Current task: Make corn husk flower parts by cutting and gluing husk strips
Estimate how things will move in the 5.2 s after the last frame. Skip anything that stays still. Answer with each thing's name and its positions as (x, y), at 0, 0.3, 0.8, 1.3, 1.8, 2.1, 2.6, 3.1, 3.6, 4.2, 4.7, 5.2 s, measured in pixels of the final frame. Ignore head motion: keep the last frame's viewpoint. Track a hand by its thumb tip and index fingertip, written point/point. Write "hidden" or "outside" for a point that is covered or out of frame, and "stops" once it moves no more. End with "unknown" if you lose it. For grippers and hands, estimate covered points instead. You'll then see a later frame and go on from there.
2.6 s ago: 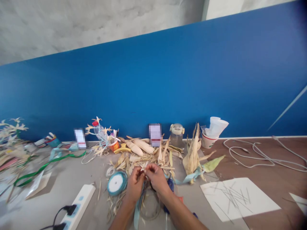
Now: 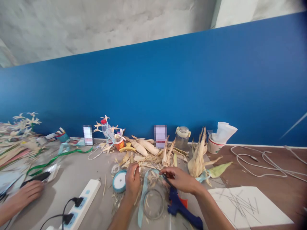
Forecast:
black-handled scissors: (165, 177) (169, 180) (170, 182) (171, 183) (171, 183) (171, 183) (174, 181) (179, 185) (179, 187) (180, 188) (183, 189) (174, 166)
small corn husk flower: (139, 167) (141, 168) (142, 169) (143, 171) (144, 171) (144, 172) (143, 171) (146, 175) (147, 176) (149, 178) (148, 174) (145, 171)
left hand: (138, 168)/(140, 166) (138, 168)/(141, 167) (139, 170)/(143, 168) (140, 170)/(144, 169) (140, 169)/(145, 169) (141, 169)/(145, 169) (140, 169)/(143, 168) (145, 173)/(149, 174) (147, 173)/(151, 176) (148, 174)/(152, 177) (146, 172)/(150, 174) (143, 171)/(146, 171)
right hand: (164, 182)/(160, 179) (171, 184)/(165, 183) (173, 185)/(168, 188) (172, 186)/(169, 190) (173, 187)/(171, 190) (174, 187)/(172, 190) (173, 184)/(169, 184) (181, 193)/(175, 192) (181, 194)/(177, 195) (184, 195)/(179, 198) (185, 197)/(180, 196) (166, 164)/(165, 161)

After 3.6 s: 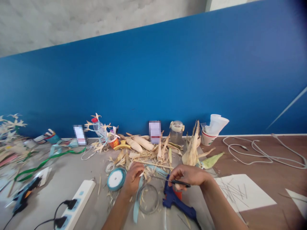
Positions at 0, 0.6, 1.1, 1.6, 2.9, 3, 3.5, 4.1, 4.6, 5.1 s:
black-handled scissors: (173, 181) (173, 182) (177, 183) (167, 161) (157, 164) (158, 161) (153, 167) (156, 169) (158, 173) (158, 177)
small corn husk flower: (142, 173) (143, 174) (142, 171) (139, 168) (136, 164) (136, 163) (135, 165) stops
left hand: (141, 170)/(145, 172) (143, 170)/(147, 173) (141, 169)/(145, 171) (138, 168)/(140, 167) (138, 165)/(138, 165) (139, 165)/(139, 166) (137, 165)/(136, 165) (135, 166)/(136, 165) (133, 165)/(134, 164) (132, 165)/(133, 164)
right hand: (175, 189)/(171, 189) (178, 189)/(173, 191) (178, 191)/(173, 190) (160, 160)/(160, 157) (151, 165)/(155, 159) (151, 164)/(155, 158) (146, 168)/(147, 164) (150, 171)/(149, 167) (156, 175)/(155, 175) (160, 183)/(157, 186)

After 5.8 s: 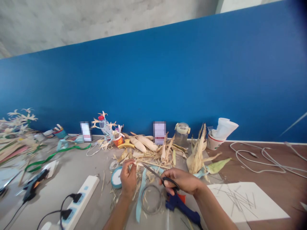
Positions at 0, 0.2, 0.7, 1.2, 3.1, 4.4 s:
black-handled scissors: (160, 177) (160, 177) (159, 176) (158, 177) (150, 168) hidden
right hand: (164, 183)/(161, 187) (163, 182)/(159, 186) (162, 179)/(158, 185) (161, 179)/(156, 185) (153, 171)/(153, 167) unknown

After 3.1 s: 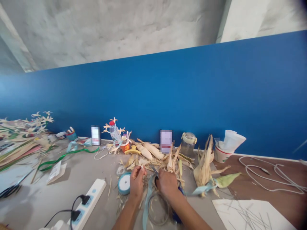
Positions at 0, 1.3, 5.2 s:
black-handled scissors: (156, 176) hidden (156, 184)
left hand: (143, 167)/(143, 171) (143, 166)/(144, 168) (155, 179)/(159, 180)

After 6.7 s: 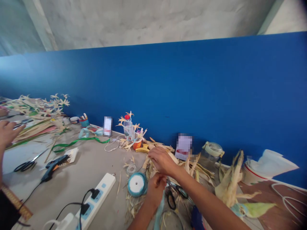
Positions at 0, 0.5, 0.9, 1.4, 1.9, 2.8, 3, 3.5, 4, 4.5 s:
black-handled scissors: (172, 190) (172, 190) (172, 190) (172, 190) (176, 189) (195, 194) (191, 200) (190, 201) (189, 202) (190, 204)
small corn husk flower: hidden (166, 179) (164, 175) (164, 174) (162, 172) (157, 172) (156, 171) (158, 173) stops
left hand: (165, 177)/(166, 180) (169, 182)/(168, 185) (168, 180)/(167, 184) (167, 177)/(164, 182) (165, 176)/(163, 181) (161, 174)/(159, 178) (159, 173)/(158, 177) (160, 175)/(160, 174) (158, 175)/(159, 173) (160, 176)/(161, 175)
right hand: (153, 160)/(148, 160) (177, 181)/(169, 169) (180, 192)/(178, 186) (173, 197)/(175, 185) (180, 194)/(178, 189) (196, 205)/(184, 189) (190, 213)/(181, 203) (189, 216)/(182, 206) (188, 214)/(181, 208) (188, 215)/(182, 209)

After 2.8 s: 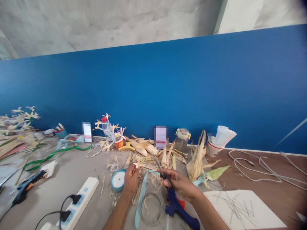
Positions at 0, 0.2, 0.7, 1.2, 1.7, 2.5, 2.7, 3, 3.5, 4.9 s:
black-handled scissors: (162, 173) (160, 179) (160, 181) (160, 182) (161, 183) (162, 179) (162, 181) stops
right hand: (163, 182)/(158, 173) (161, 190)/(156, 185) (161, 192)/(157, 188) (161, 192)/(157, 189) (161, 192)/(158, 190) (164, 188)/(161, 188) (165, 192)/(162, 190) (164, 191)/(160, 190) (164, 192)/(160, 191) (172, 193)/(166, 195)

